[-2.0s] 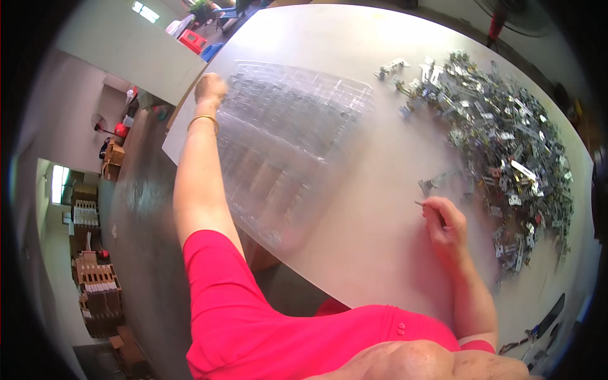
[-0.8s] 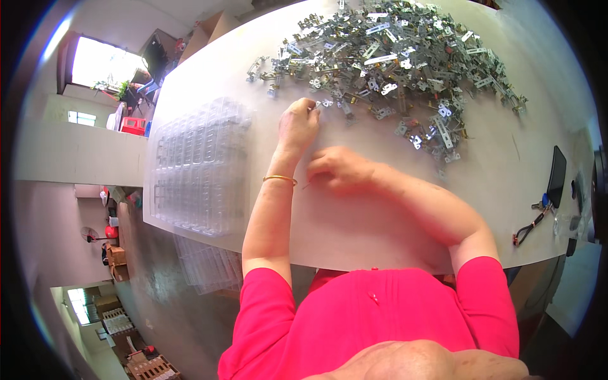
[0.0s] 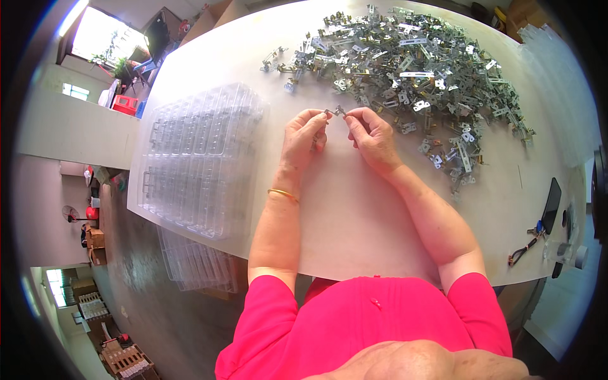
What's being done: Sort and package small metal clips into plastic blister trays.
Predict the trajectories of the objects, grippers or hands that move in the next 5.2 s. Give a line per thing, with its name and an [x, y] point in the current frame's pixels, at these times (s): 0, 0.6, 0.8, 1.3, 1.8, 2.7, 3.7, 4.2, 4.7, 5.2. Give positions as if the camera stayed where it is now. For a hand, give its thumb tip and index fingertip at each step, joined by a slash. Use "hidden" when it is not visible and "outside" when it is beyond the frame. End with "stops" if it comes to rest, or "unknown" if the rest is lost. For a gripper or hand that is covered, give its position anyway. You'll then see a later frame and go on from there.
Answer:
thin metal pin tool: [343, 115] [344, 119] [343, 118] [355, 112] [345, 119] [352, 119] [367, 106] [345, 117] [345, 121] [357, 132]
silver metal clip: [330, 114] [336, 122] [337, 125] [325, 121] [327, 120] [349, 135] [336, 117] [326, 122] [332, 121] [351, 134]
left hand: [322, 114]/[328, 117] [329, 123]/[331, 122] [336, 127]/[337, 126] [319, 119]/[325, 119] [319, 118]/[324, 117] [342, 140]/[345, 138] [321, 121]/[334, 103] [321, 115]/[330, 121] [330, 121]/[334, 127] [351, 137]/[349, 139]
right hand: [348, 120]/[345, 120] [349, 129]/[349, 117] [347, 131]/[346, 126] [357, 121]/[358, 120] [349, 127]/[350, 128] [354, 127]/[348, 129] [370, 113]/[364, 112] [348, 126]/[347, 124] [351, 129]/[352, 128] [362, 141]/[360, 133]

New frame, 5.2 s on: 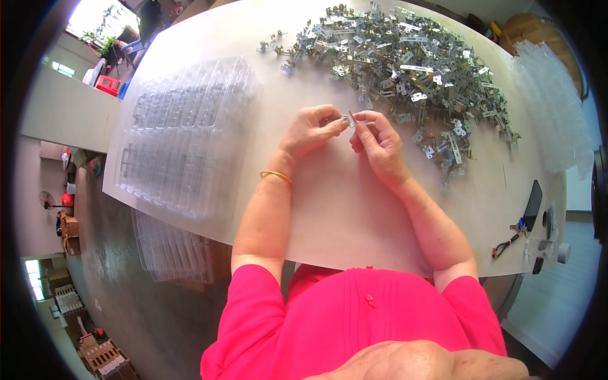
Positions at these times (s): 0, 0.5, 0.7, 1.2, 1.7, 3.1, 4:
thin metal pin tool: [352, 118] [374, 113] [362, 118] [359, 120] [361, 123] [365, 116] [386, 109]
silver metal clip: [346, 120] [351, 122] [342, 112] [352, 124] [355, 131] [360, 112] [370, 121]
left hand: [346, 123]/[342, 125] [349, 122]/[348, 129] [335, 111]/[338, 119] [349, 125]/[348, 129] [358, 138]/[353, 137] [353, 120]/[351, 110] [360, 129]/[363, 123]
right hand: [357, 127]/[356, 120] [373, 123]/[373, 121] [365, 126]/[363, 127] [365, 128]/[362, 125] [363, 128]/[362, 122] [369, 124]/[369, 122] [388, 116]/[383, 112]

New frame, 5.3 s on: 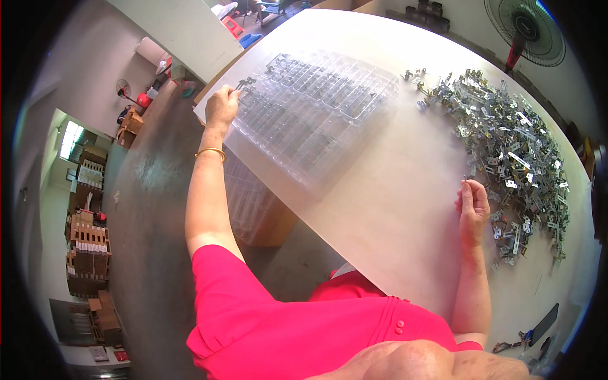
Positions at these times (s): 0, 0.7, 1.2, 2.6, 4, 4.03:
thin metal pin tool: [465, 179] [462, 180] [463, 184] [432, 187] [467, 176] [467, 177]
silver metal clip: [242, 85] [249, 91] [249, 93] [253, 102] stops
silver metal clip: hidden hidden hidden [423, 93] [454, 179] [456, 183]
left hand: [238, 90]/[234, 93] [246, 93]/[241, 95] [250, 97]/[245, 97] [422, 102]/[418, 94] [451, 183]/[451, 176] [451, 185]/[452, 177]
right hand: [465, 185]/[463, 183] [462, 189]/[461, 185] [463, 191]/[461, 188] [436, 195]/[439, 192] [468, 185]/[468, 181] [467, 186]/[468, 182]

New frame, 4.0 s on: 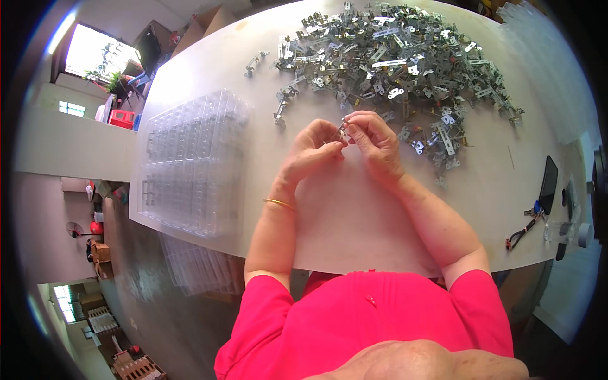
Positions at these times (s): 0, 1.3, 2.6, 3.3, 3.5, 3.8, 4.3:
silver metal clip: [340, 134] [336, 128] [330, 123] [333, 126] [336, 124] [323, 121] [331, 127]
left hand: [337, 139]/[336, 131] [332, 132]/[331, 131] [319, 125]/[324, 125] [321, 127]/[325, 126] [323, 125]/[331, 126] [313, 121]/[322, 123] [322, 126]/[329, 127]

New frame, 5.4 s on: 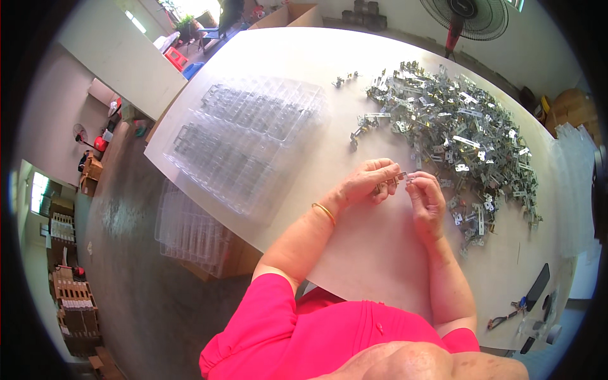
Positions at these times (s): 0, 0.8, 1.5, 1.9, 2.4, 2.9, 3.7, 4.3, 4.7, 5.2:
thin metal pin tool: [408, 178] [415, 171] [404, 175] [410, 176] [418, 172] [406, 173] [408, 173] [418, 171] [414, 171] [412, 173]
silver metal clip: [391, 180] [388, 162] [394, 170] [403, 177] [398, 171] [398, 170] [401, 187] [406, 179] [402, 161] [404, 172]
left hand: [395, 166]/[400, 178] [383, 155]/[393, 161] [392, 168]/[391, 180] [400, 180]/[392, 182] [397, 166]/[394, 180] [392, 164]/[390, 180] [405, 192]/[394, 189] [395, 182]/[393, 184] [394, 172]/[391, 172] [399, 177]/[395, 171]
right hand: [409, 187]/[410, 185] [421, 176]/[417, 173] [407, 183]/[406, 179] [411, 184]/[411, 177] [420, 180]/[419, 176] [408, 182]/[406, 178] [411, 181]/[407, 176] [421, 177]/[418, 172] [416, 180]/[417, 176] [410, 182]/[410, 181]

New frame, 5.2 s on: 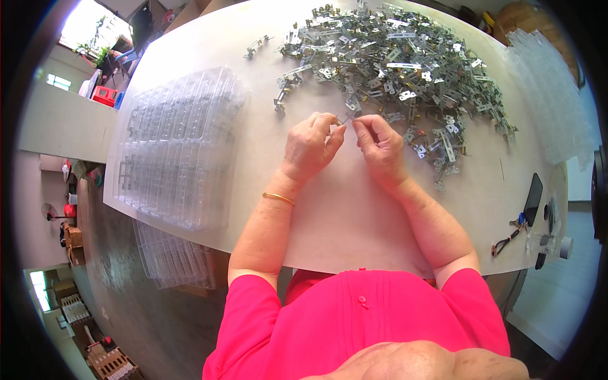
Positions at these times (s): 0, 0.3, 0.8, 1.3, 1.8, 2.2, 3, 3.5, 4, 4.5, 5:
thin metal pin tool: [353, 119] [361, 117] [375, 110] [376, 109] [379, 108] [365, 113] [352, 135] [353, 142] [342, 141] [330, 139] [328, 140]
silver metal clip: [344, 120] [345, 111] [354, 119] [359, 126] [359, 121] [316, 94] [136, 117] [142, 119] stops
silver metal clip: [281, 97] [281, 97] [281, 97] [281, 97] [281, 97] [281, 97] [281, 97] [281, 97] [281, 97] [283, 92] [300, 100]
left hand: [341, 126]/[334, 122] [339, 124]/[334, 121] [344, 128]/[347, 137] [351, 135]/[351, 141] [349, 133]/[344, 126] [301, 113]/[296, 112] [135, 121]/[133, 127] [143, 121]/[139, 126] [166, 85]/[162, 86] [288, 102]/[274, 97] [284, 107]/[278, 106]
right hand: [354, 128]/[355, 127] [363, 122]/[361, 121] [380, 116]/[371, 113] [379, 115]/[371, 113] [382, 112]/[376, 108] [372, 119]/[366, 116] [356, 138]/[354, 136] [357, 144]/[353, 142] [346, 145]/[344, 144] [338, 144]/[337, 144] [338, 144]/[335, 144]

